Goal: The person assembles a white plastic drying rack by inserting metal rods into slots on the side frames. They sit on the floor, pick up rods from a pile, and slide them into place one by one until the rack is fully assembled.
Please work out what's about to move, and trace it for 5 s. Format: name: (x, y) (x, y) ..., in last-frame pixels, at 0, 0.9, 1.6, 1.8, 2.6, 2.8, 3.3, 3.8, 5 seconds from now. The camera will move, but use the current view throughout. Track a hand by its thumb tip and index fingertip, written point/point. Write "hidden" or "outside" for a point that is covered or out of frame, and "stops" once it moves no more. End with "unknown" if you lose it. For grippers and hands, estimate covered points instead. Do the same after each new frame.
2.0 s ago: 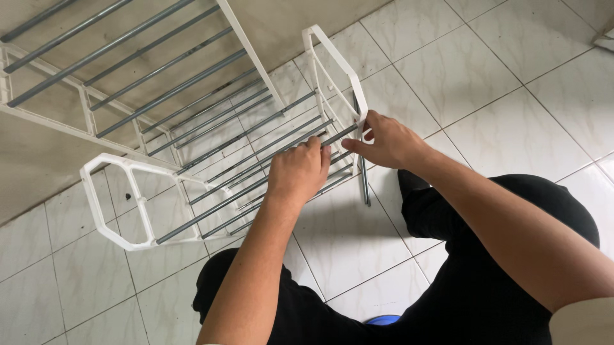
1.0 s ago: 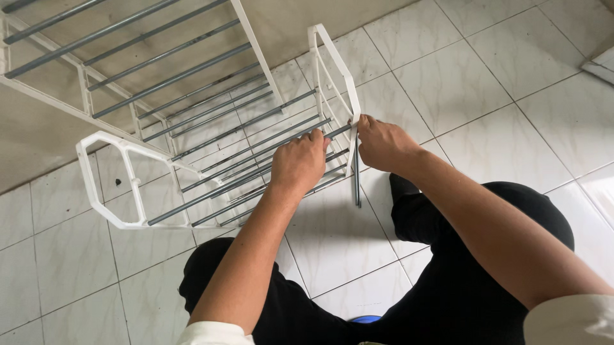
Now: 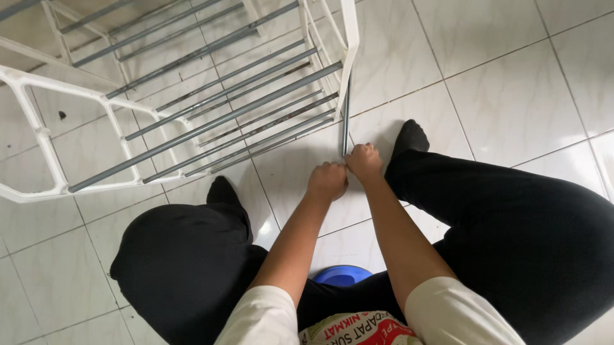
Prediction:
white plastic rack section with grey rods: (216, 110) (216, 110) (216, 110) (216, 110) (216, 110) (216, 110) (238, 134) (229, 135) (261, 137)
grey metal rod: (345, 101) (353, 85) (381, 110) (391, 112) (229, 83) (252, 74) (203, 65) (249, 53) (252, 66)
left hand: (343, 180)/(340, 177) (345, 187)/(339, 180) (382, 144)/(378, 108) (378, 136)/(386, 97) (104, 78)/(118, 66) (111, 109)/(132, 109) (167, 152)/(178, 160) (101, 161)/(53, 141) (93, 149)/(58, 122)
right hand: (346, 156)/(356, 155) (350, 153)/(358, 147) (390, 107)/(385, 94) (400, 102)/(404, 93) (246, 129)/(257, 104) (200, 102)/(218, 95) (141, 94)/(161, 79) (194, 88)/(225, 74) (190, 101)/(220, 89)

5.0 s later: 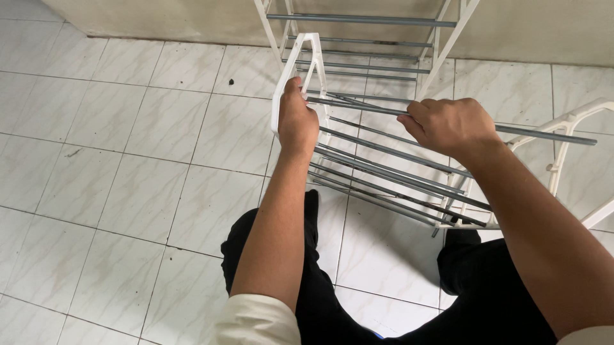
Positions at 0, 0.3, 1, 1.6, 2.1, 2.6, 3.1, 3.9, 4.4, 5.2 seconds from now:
grey metal rod: (451, 120) (452, 121) (451, 120) (447, 118) (447, 126) (434, 133) (445, 127) (441, 138) (443, 142) (440, 145)
right hand: (402, 117)/(426, 121) (403, 116)/(423, 118) (402, 117)/(424, 117) (401, 117)/(421, 117) (401, 120)/(414, 120) (395, 126)/(409, 128) (390, 121)/(407, 122) (381, 126)/(385, 123) (376, 129)/(390, 131) (368, 130)/(380, 133)

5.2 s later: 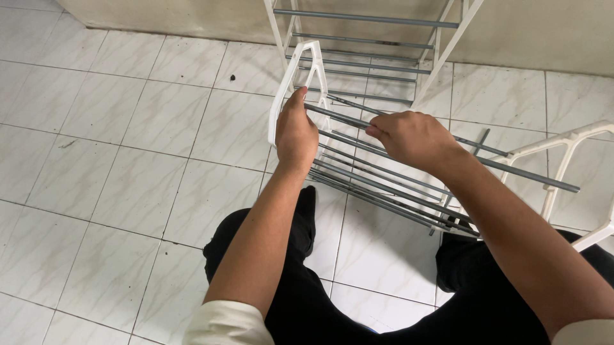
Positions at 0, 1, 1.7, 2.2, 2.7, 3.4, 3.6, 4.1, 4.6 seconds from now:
white plastic rack section with grey rods: (405, 174) (405, 174) (395, 164) (364, 139) (359, 143) (369, 149) stops
grey metal rod: (439, 147) (441, 142) (420, 138) (377, 98) (373, 112) (366, 131) stops
left hand: (304, 115)/(303, 88) (306, 121)/(312, 104) (359, 126)/(343, 117) (329, 110)/(308, 110) (335, 129)/(322, 106) (390, 130)/(392, 128) (390, 130)/(393, 127) (392, 132)/(394, 129) (396, 132)/(396, 132)
right hand: (368, 131)/(380, 134) (366, 129)/(372, 120) (364, 133)/(379, 115) (467, 122)/(509, 86) (488, 118)/(497, 115) (512, 111)/(504, 103) (514, 113)/(505, 104) (511, 112)/(502, 105) (474, 109)/(497, 128)

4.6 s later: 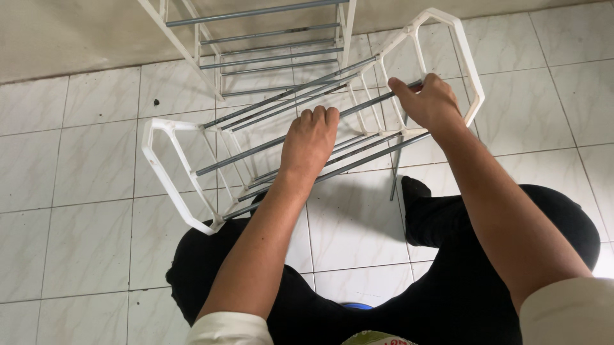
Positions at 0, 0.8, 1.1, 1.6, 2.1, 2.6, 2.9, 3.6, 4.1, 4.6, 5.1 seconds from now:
white plastic rack section with grey rods: (312, 140) (306, 139) (304, 138) (294, 124) (303, 121) stops
grey metal rod: (310, 127) (304, 128) (302, 126) (299, 101) (306, 79) stops
grey metal rod: (400, 143) (400, 143) (400, 143) (400, 143) (400, 143) (400, 143) (400, 143) (448, 131) (436, 131) (461, 151) (471, 182)
left hand: (327, 123)/(325, 124) (342, 117)/(327, 122) (344, 112)/(328, 117) (336, 103)/(330, 81) (327, 134)/(340, 115) (388, 171)/(392, 166) (404, 184)/(409, 181) (379, 186)/(384, 180) (368, 186)/(369, 183) (405, 186)/(401, 182) (445, 141)/(425, 148)
right hand: (392, 83)/(419, 94) (402, 79)/(411, 100) (400, 77)/(411, 94) (372, 138)/(367, 126) (387, 124)/(371, 116) (502, 91)/(515, 76) (465, 169)/(480, 170) (417, 194)/(416, 185) (401, 196)/(403, 194) (410, 180)/(405, 185) (448, 179)/(459, 157)

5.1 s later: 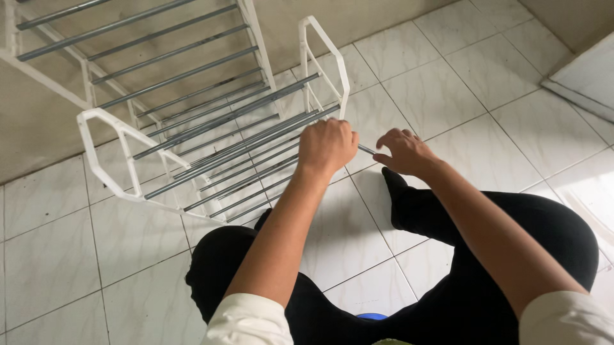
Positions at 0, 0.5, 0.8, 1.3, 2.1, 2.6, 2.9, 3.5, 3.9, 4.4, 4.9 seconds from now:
white plastic rack section with grey rods: (240, 153) (240, 153) (240, 153) (258, 158) (265, 168) (291, 162) (300, 163) (307, 167) stops
grey metal rod: (227, 116) (227, 116) (227, 116) (245, 135) (261, 157) (297, 150) (306, 151) (315, 155) (312, 156) stops
grey metal rod: (366, 150) (276, 120) (243, 94) (231, 108) (242, 142) (259, 131) (265, 128) (275, 118) (274, 125) (274, 121) (277, 125)
left hand: (351, 130)/(340, 141) (169, 97)/(148, 83) (199, 139)/(169, 125) (202, 155)/(197, 159) (136, 168)/(124, 167) (145, 153)/(153, 147) (169, 150)/(163, 140) (177, 151)/(169, 145) (174, 150)/(169, 147) (175, 155)/(179, 155) (176, 155)/(178, 154)
right hand: (376, 162)/(380, 143) (317, 129)/(331, 130) (260, 107)/(269, 99) (235, 112)/(247, 103) (248, 143)/(267, 140) (266, 129)/(267, 124) (268, 129)/(265, 122) (235, 132)/(231, 128) (234, 134)/(232, 133) (225, 140)/(244, 134) (221, 146)/(230, 133)

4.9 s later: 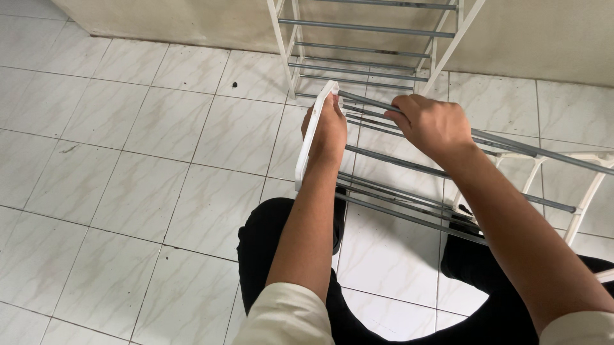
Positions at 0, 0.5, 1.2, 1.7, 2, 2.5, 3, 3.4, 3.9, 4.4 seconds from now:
white plastic rack section with grey rods: (430, 180) (427, 180) (430, 178) (429, 180) (430, 179) (428, 181) (430, 166) (423, 162) (436, 152) (435, 153)
grey metal rod: (446, 174) (451, 176) (446, 177) (448, 178) (447, 178) (439, 177) (426, 161) (424, 161) (438, 148) (437, 153)
grey metal rod: (477, 132) (470, 131) (472, 131) (474, 133) (475, 134) (468, 133) (450, 116) (444, 114) (464, 100) (465, 102)
left hand: (335, 100)/(334, 99) (336, 97)/(333, 100) (341, 92)/(336, 101) (337, 94)/(334, 96) (335, 95)/(334, 95) (333, 92)/(333, 97) (339, 86)/(319, 83) (400, 131)/(371, 100) (566, 164)/(556, 121) (551, 128)/(548, 125)
right hand: (387, 117)/(401, 108) (380, 108)/(393, 118) (374, 108)/(389, 107) (370, 102)/(380, 112) (368, 112)/(378, 104) (367, 110)/(383, 100) outside/(612, 132) (590, 152)/(589, 145) outside/(609, 132) outside/(607, 137)

